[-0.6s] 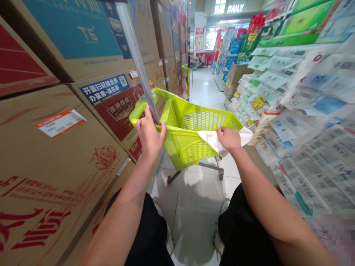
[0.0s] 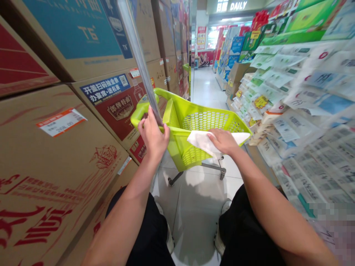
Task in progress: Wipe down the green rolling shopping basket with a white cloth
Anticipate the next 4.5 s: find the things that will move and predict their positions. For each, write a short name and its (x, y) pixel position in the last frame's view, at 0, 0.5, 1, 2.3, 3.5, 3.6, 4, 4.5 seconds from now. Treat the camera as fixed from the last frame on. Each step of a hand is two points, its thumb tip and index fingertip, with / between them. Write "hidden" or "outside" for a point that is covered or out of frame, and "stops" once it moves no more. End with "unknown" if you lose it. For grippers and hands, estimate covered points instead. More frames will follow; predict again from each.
white cloth: (216, 141) (204, 141) (213, 142) (203, 140) (194, 139) (194, 140) (204, 141) (208, 143)
left hand: (165, 127)/(151, 106) (170, 129)/(154, 109) (162, 127)/(146, 106) (165, 126)/(148, 108) (163, 125)/(147, 104) (162, 125)/(146, 104) stops
right hand: (209, 134)/(209, 134) (191, 146)/(193, 131) (201, 141)/(204, 133) (192, 139)/(195, 130) (180, 144)/(182, 127) (184, 142)/(184, 128) (201, 136)/(196, 131) (209, 134)/(205, 127)

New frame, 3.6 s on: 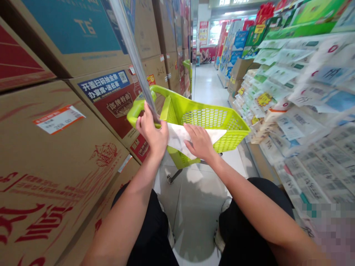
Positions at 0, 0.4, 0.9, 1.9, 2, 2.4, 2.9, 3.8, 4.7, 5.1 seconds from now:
white cloth: (194, 138) (205, 139) (209, 141) (203, 140) (204, 141) (212, 139) (221, 138) (208, 140) (221, 138) (214, 138)
right hand: (184, 140)/(184, 126) (202, 134)/(196, 129) (209, 133)/(206, 125) (195, 131)/(194, 131) (199, 131)/(199, 129) (205, 131)/(205, 131) (216, 128)/(216, 133) (204, 133)/(202, 129) (209, 135)/(211, 128) (208, 132)/(208, 126)

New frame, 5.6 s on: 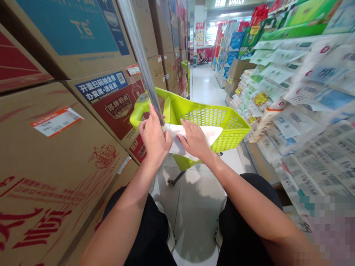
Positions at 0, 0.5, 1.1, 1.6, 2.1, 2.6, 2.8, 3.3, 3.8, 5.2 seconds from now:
green rolling shopping basket: (191, 124) (198, 124) (214, 126) (220, 123) (208, 125) (203, 125) (204, 125) (208, 126) stops
white cloth: (192, 139) (211, 136) (300, 120) (271, 129) (249, 125) (247, 127) (249, 120) (250, 128) (255, 122) (251, 128)
left hand: (166, 133)/(152, 103) (153, 124)/(157, 117) (195, 130)/(190, 107) (217, 125)/(203, 110) (206, 125)/(193, 113) (205, 125)/(192, 115) (206, 125)/(192, 116) (212, 126)/(198, 117) (211, 126)/(197, 117) (208, 125)/(196, 114)
right hand: (178, 135)/(180, 121) (206, 124)/(207, 131) (338, 113)/(302, 105) (257, 114)/(258, 130) (250, 120)/(242, 127) (237, 113)/(241, 123) (248, 115)/(243, 124) (249, 112)/(250, 123) (266, 122)/(248, 124) (241, 112)/(247, 123)

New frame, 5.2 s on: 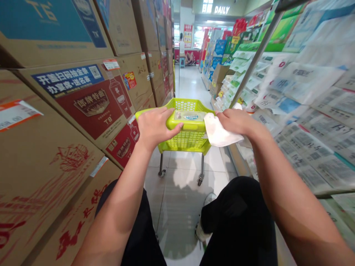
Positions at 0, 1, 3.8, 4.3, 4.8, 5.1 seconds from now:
green rolling shopping basket: (186, 125) (184, 124) (171, 129) (167, 129) (173, 128) (176, 127)
white cloth: (224, 128) (220, 124) hidden hidden (227, 123) (216, 130)
left hand: (184, 125)/(175, 114) (181, 126)/(172, 115) (153, 125)/(150, 118) (144, 126)/(143, 119) (155, 125)/(152, 118) (164, 130)/(161, 117)
right hand: (215, 113)/(222, 123) (221, 107)/(222, 119) unknown

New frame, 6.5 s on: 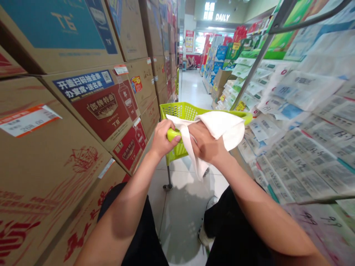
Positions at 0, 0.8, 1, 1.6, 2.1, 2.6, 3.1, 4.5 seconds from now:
green rolling shopping basket: (191, 129) (187, 130) (186, 130) (189, 128) (193, 131) (198, 132) (202, 130) (197, 135)
white cloth: (211, 132) (208, 129) (221, 122) (216, 126) (252, 123) (255, 127) (216, 140) (221, 150)
left hand: (182, 137)/(174, 134) (177, 129)/(169, 132) (178, 130)/(169, 132) (188, 140)/(184, 124) (175, 134)/(170, 123) (173, 135)/(164, 130) (174, 144)/(169, 142) (173, 152)/(173, 138)
right hand: (190, 135)/(186, 135) (181, 125)/(187, 128) (202, 112)/(205, 119) (196, 127)/(200, 132) (241, 121)/(234, 122) (236, 124)/(232, 121) (196, 141)/(196, 132) (207, 133)/(207, 132)

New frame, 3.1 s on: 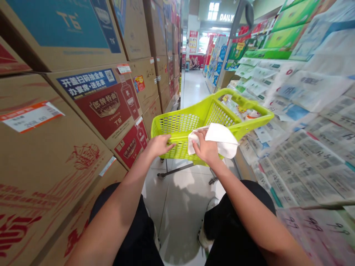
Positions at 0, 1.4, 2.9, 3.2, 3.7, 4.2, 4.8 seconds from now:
green rolling shopping basket: (202, 129) (197, 134) (199, 131) stops
white cloth: (216, 140) (222, 150) (209, 143) (210, 143) (210, 144) (236, 135) (234, 136)
left hand: (174, 144)/(170, 142) (173, 151)/(173, 138) (180, 136)/(180, 134) (180, 145)/(174, 143) (164, 146)/(161, 142) (163, 145)/(160, 143) (164, 146)/(159, 146)
right hand: (196, 140)/(197, 132) (207, 133)/(208, 131) (229, 134)/(230, 132) (191, 141)/(195, 136) (203, 137)/(209, 138) (238, 125)/(240, 126) (238, 127)/(237, 128)

